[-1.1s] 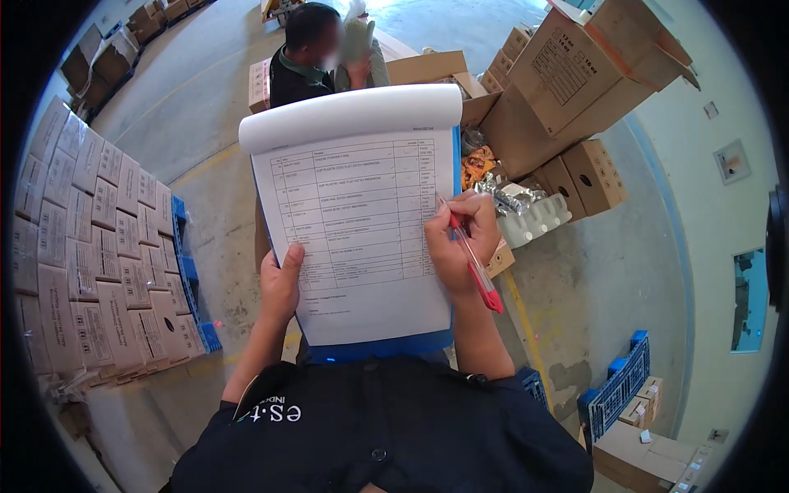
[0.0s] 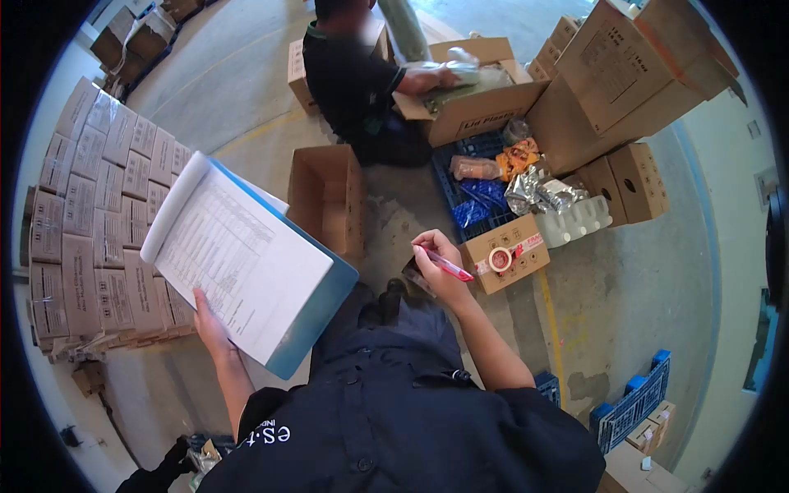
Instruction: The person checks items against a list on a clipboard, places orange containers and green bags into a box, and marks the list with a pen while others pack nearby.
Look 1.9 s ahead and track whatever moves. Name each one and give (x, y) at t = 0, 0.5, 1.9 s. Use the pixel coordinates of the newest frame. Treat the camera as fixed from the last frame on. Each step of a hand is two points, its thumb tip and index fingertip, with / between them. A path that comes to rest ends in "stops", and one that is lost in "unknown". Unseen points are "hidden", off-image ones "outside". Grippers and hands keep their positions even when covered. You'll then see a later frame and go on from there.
blue clipboard with printed list: (250, 263) (234, 269) (378, 238)
red pen: (444, 263) (432, 240) (448, 289)
left hand: (196, 289)/(208, 281) (188, 292)/(202, 283) (339, 224)/(343, 220)
right hand: (419, 246)/(418, 245) (435, 248)/(431, 243) (439, 294)/(446, 285)

